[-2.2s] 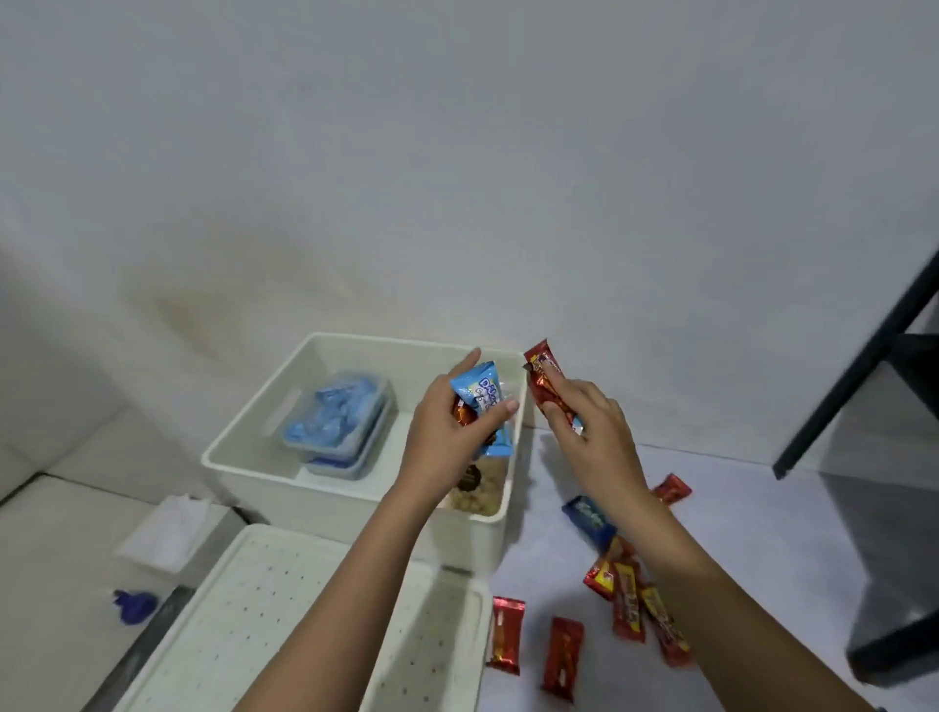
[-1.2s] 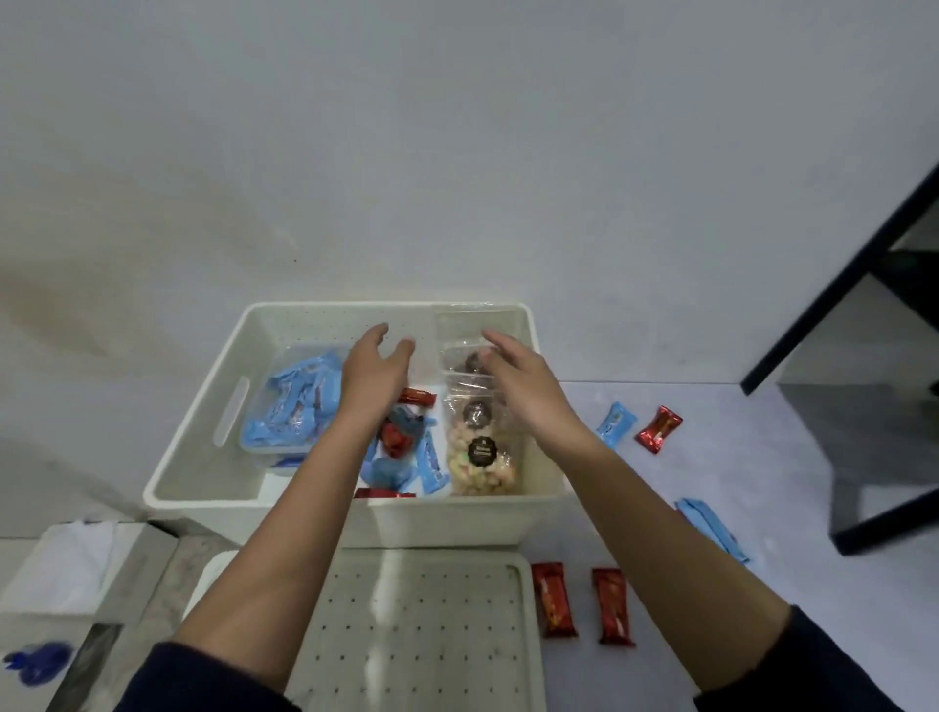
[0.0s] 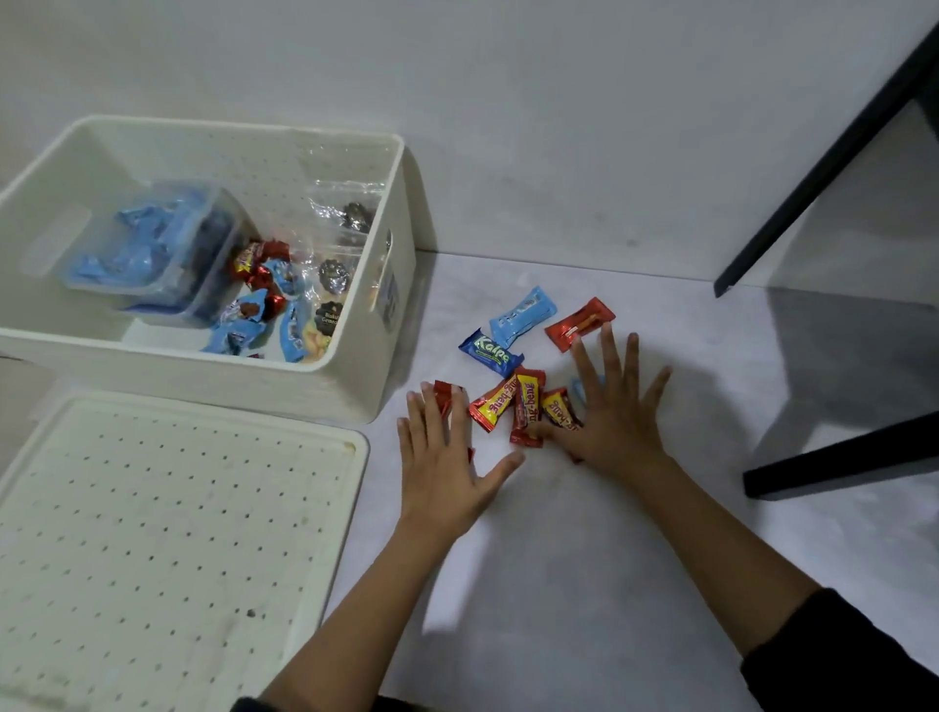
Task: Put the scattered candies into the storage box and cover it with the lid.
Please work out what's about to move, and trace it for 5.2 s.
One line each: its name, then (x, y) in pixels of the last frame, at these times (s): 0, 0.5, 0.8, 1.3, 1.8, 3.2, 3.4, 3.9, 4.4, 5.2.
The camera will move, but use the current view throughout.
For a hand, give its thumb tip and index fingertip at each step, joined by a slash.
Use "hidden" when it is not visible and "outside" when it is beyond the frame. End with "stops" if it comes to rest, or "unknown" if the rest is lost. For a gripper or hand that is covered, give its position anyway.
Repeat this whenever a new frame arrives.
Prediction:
bunch of dark blue, red and yellow candy bars: (478, 385) (478, 355) (473, 351) (470, 351) (475, 351) (485, 353) (480, 354) (500, 324) (188, 75) (139, 167)
bunch of light blue and red-yellow candy bars: (558, 374) (546, 345) (538, 342) (539, 345) (553, 355) (562, 354) (562, 354) (599, 325) (411, 96) (231, 166)
left hand: (519, 449)/(455, 379) (530, 394)/(489, 317) (519, 378)/(487, 318) (506, 367)/(481, 320) (499, 363)/(481, 348) (488, 360)/(488, 319) (492, 358)/(479, 316) (521, 326)/(496, 273) (242, 79)/outside (157, 160)/(150, 157)
right hand: (532, 424)/(578, 332) (534, 385)/(528, 287) (524, 371)/(516, 291) (518, 341)/(517, 287) (536, 350)/(540, 309) (541, 347)/(559, 293) (540, 351)/(561, 293) (573, 313)/(607, 250) (365, 83)/outside (179, 139)/(227, 113)

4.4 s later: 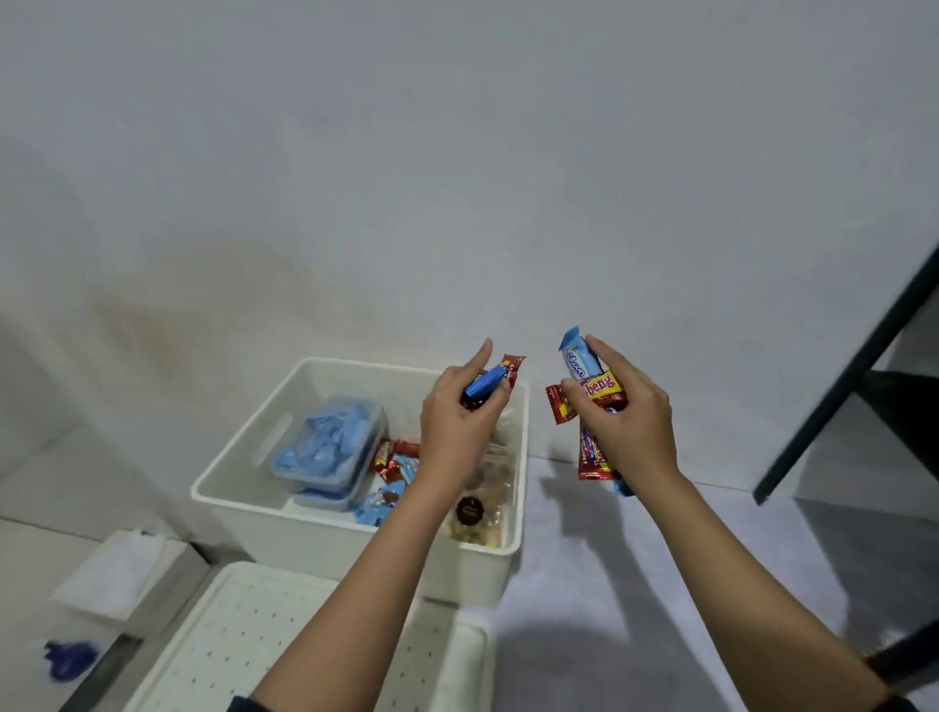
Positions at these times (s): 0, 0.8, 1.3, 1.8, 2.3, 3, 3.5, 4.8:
white perforated lid: (315, 661) (315, 661) (315, 661) (315, 661) outside outside (272, 579) (384, 442)
bunch of dark blue, red and yellow candy bars: (490, 382) (355, 393) (351, 465) (351, 465) (351, 465) (351, 465) hidden hidden
bunch of light blue and red-yellow candy bars: (591, 392) (415, 395) (381, 479) (381, 479) (381, 479) (381, 479) hidden hidden
left hand: (509, 381)/(492, 335) (369, 390)/(367, 388) (373, 385)/(392, 390) (232, 530)/(241, 531) outside/(99, 693) outside outside (224, 441)/(227, 419)
right hand: (566, 384)/(584, 340) (393, 380)/(417, 364) (412, 387)/(407, 396) (431, 585)/(429, 567) outside outside (406, 697)/(447, 631) (507, 487)/(519, 472)

